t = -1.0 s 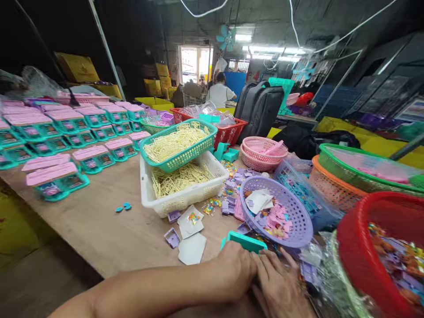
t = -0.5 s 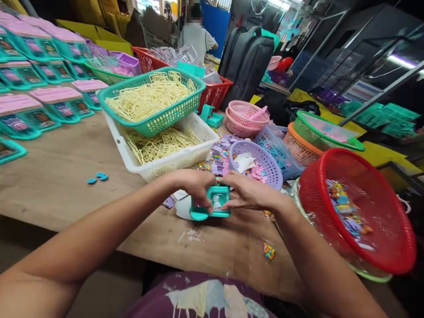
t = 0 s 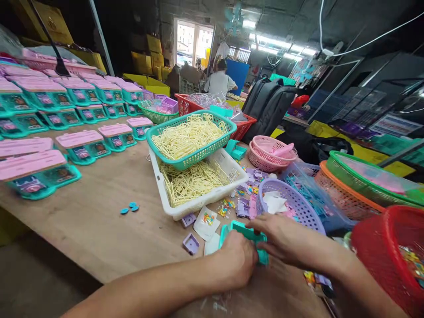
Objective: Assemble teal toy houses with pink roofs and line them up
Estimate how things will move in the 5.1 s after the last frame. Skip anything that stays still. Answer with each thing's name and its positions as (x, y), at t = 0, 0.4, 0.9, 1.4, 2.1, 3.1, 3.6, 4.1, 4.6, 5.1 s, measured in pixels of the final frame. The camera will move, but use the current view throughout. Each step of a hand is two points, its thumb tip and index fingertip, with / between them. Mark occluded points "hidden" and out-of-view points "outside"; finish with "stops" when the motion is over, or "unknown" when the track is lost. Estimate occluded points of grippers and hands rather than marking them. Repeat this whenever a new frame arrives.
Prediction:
teal toy house body: (244, 240) (238, 220) stops
bunch of pale yellow plastic frames: hidden hidden hidden (206, 170) (204, 172) (205, 173) (201, 171) (198, 168) (197, 169) (201, 164)
left hand: (244, 263)/(245, 262) (227, 201)/(232, 203) (198, 185)/(202, 184) (209, 176)/(204, 178) (209, 170)/(202, 175) (207, 173)/(200, 176) (201, 173)/(198, 174) (198, 170)/(196, 170) (197, 171)/(196, 172) (200, 163)/(197, 167)
right hand: (259, 243)/(248, 236) (215, 182)/(215, 178) (223, 175)/(224, 177) (216, 169)/(218, 172) (192, 149)/(191, 151) (192, 160)/(194, 158) (191, 154)/(195, 156) (183, 156)/(187, 161) (182, 150)/(184, 154) (204, 135)/(206, 140)

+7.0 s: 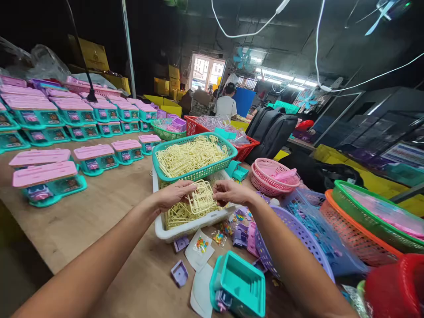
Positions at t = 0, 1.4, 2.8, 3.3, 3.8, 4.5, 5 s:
bunch of pale yellow plastic frames: (201, 198) (167, 152) (176, 155) (247, 264) (273, 288) outside outside
small bag of colorful toy pieces: hidden hidden (203, 152) (266, 271) (284, 303) outside hidden
left hand: (202, 186)/(197, 194) (179, 158)/(179, 156) (183, 155)/(181, 150) (265, 300)/(258, 286) (274, 306)/(258, 299) outside outside
right hand: (209, 199)/(215, 196) (190, 166)/(182, 161) (202, 152)/(205, 146) (266, 268)/(265, 253) (276, 302)/(270, 273) outside outside

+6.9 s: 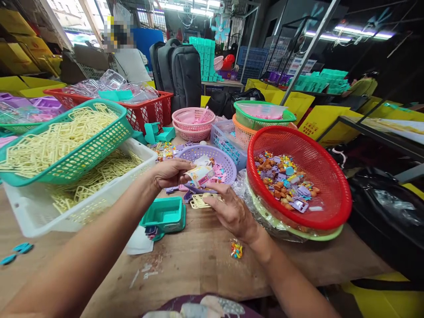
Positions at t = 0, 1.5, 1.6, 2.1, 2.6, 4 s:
teal toy house body: (163, 216) (163, 216) (163, 216) (160, 222) (165, 217) (185, 221)
bunch of pale yellow plastic frames: (202, 201) (175, 211) (167, 205) (150, 205) hidden (188, 213)
small bag of colorful toy pieces: hidden (169, 223) (164, 218) (155, 214) (161, 210) (178, 222)
left hand: (197, 168)/(195, 167) (164, 197)/(164, 191) (159, 199)/(160, 184) (150, 203)/(156, 195) (156, 203)/(161, 199) (175, 143)/(190, 147)
right hand: (215, 205)/(203, 202) (183, 214)/(178, 207) (176, 207)/(172, 201) (163, 209)/(151, 198) (165, 198)/(148, 194) (168, 177)/(173, 177)

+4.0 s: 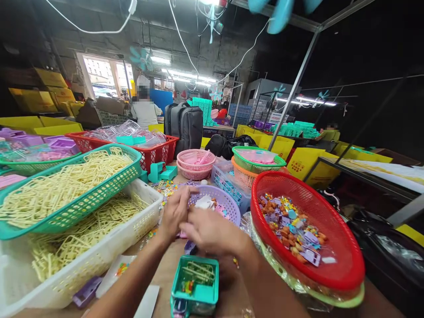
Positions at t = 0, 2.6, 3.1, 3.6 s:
left hand: (188, 190)/(199, 192) outside unknown
right hand: (180, 226)/(182, 224) outside outside outside

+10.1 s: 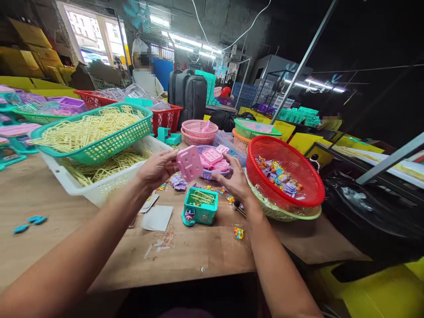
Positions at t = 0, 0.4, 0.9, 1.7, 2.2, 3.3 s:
teal toy house body: (200, 207) (202, 205) (198, 205) (195, 206) (194, 213) (194, 217)
pink toy roof: (189, 163) (224, 237) (217, 245) (213, 202) (189, 197) (189, 200)
left hand: (185, 153)/(184, 157) (210, 208)/(212, 185) (196, 219)/(202, 189) (193, 222)/(193, 187) (193, 223)/(185, 181) (188, 198)/(187, 181)
right hand: (212, 177)/(221, 156) (219, 254)/(220, 213) (219, 277)/(210, 228) (202, 214)/(214, 183) (188, 192)/(192, 181) (202, 192)/(199, 183)

